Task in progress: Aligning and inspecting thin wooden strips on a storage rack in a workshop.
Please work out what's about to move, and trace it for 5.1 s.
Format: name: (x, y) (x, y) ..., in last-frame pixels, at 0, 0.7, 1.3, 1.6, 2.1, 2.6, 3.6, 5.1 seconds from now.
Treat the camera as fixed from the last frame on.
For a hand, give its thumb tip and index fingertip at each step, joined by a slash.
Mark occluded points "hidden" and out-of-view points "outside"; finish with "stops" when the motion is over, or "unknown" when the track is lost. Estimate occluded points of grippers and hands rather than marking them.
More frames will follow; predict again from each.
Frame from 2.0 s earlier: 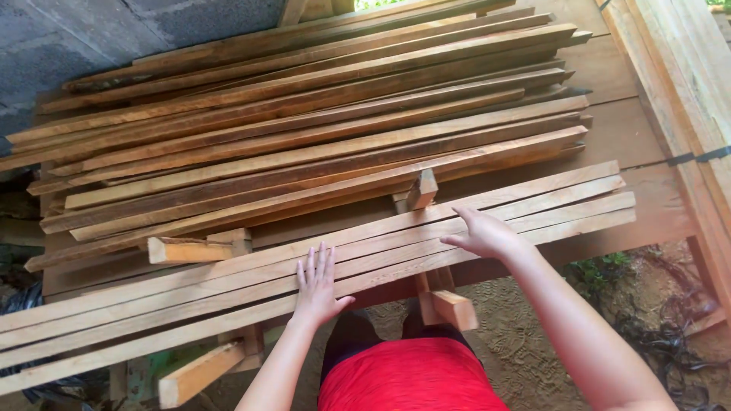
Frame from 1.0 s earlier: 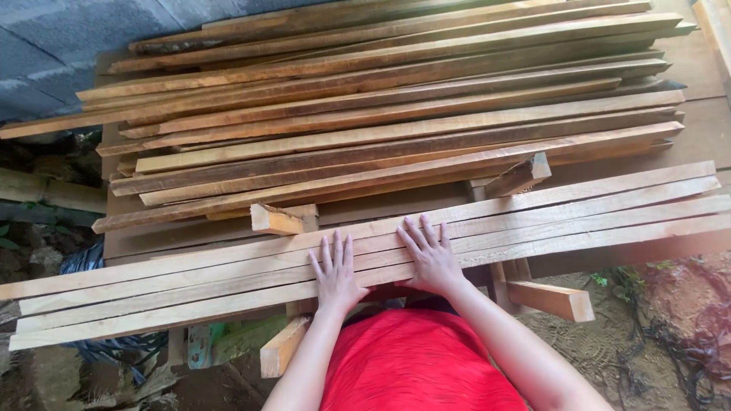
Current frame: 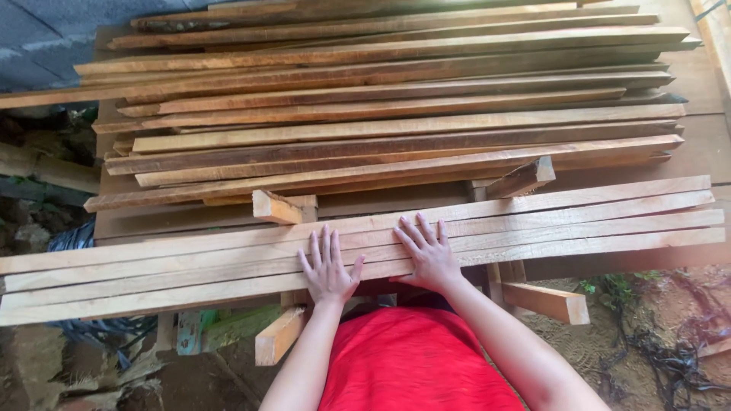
bundle of pale wooden strips: (371, 251) (361, 253) (355, 253) (363, 253) (346, 255) (327, 252) (283, 244) (343, 250)
left hand: (362, 259)/(332, 233) (313, 274)/(330, 269) (325, 271)/(342, 263) (353, 268)/(367, 258) (361, 299)/(373, 296) (215, 291)/(234, 275) (169, 299)/(190, 285) (194, 278)/(180, 301)
right hand: (395, 282)/(399, 227) (356, 236)/(388, 224) (364, 235)/(386, 218) (386, 233)/(404, 216) (353, 240)/(346, 220) (212, 262)/(215, 221) (143, 260)/(170, 237) (337, 287)/(334, 230)

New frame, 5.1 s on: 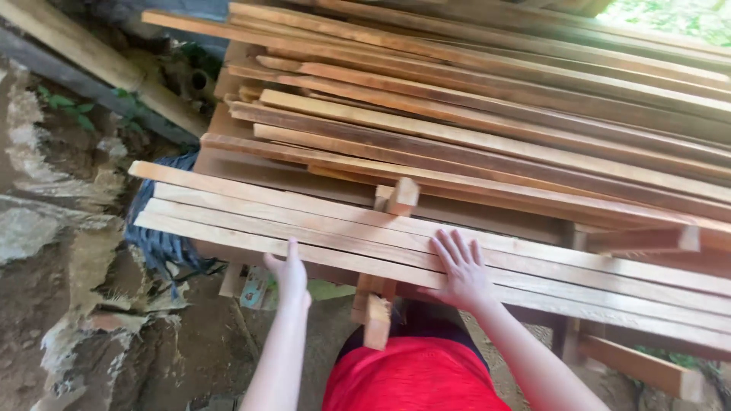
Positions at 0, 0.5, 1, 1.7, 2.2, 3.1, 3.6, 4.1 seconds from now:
bundle of pale wooden strips: (440, 258) (489, 272) (493, 276) (487, 271) (490, 273) (513, 268) (507, 280) (498, 295)
left hand: (294, 237)/(267, 253) (515, 325)/(504, 263) (487, 309)/(503, 252) (485, 311)/(504, 253) (486, 311)/(504, 254) (520, 285)/(507, 233) (526, 268)/(490, 247) (518, 283)/(484, 258)
right hand: (419, 291)/(436, 235) (515, 302)/(510, 302) (543, 322)/(534, 311) (538, 324)/(532, 313) (534, 319)/(526, 306) (523, 308)/(509, 324) (527, 248)/(550, 263) (522, 266)/(547, 284)

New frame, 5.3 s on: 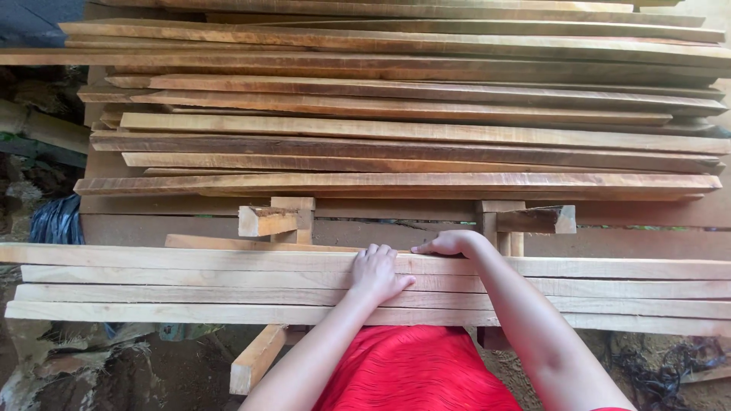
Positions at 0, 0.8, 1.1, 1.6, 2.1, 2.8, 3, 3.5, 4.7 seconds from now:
bundle of pale wooden strips: (388, 289) (393, 287) (392, 290) (391, 286) (392, 291) (406, 289) (403, 286) (394, 271) (401, 260)
left hand: (414, 281)/(391, 255) (412, 276)/(378, 264) (410, 277)/(377, 264) (409, 276)/(379, 263) (409, 282)/(379, 262) (398, 285)/(378, 250) (398, 294)/(378, 257) (329, 304)/(340, 316) (325, 265)/(335, 261)
right hand: (413, 253)/(434, 252) (400, 247)/(420, 249) (402, 251)/(415, 252) (406, 247)/(424, 251) (418, 236)/(428, 240) (420, 297)/(444, 260) (423, 293)/(445, 257) (482, 309)/(466, 309) (486, 269)/(470, 261)

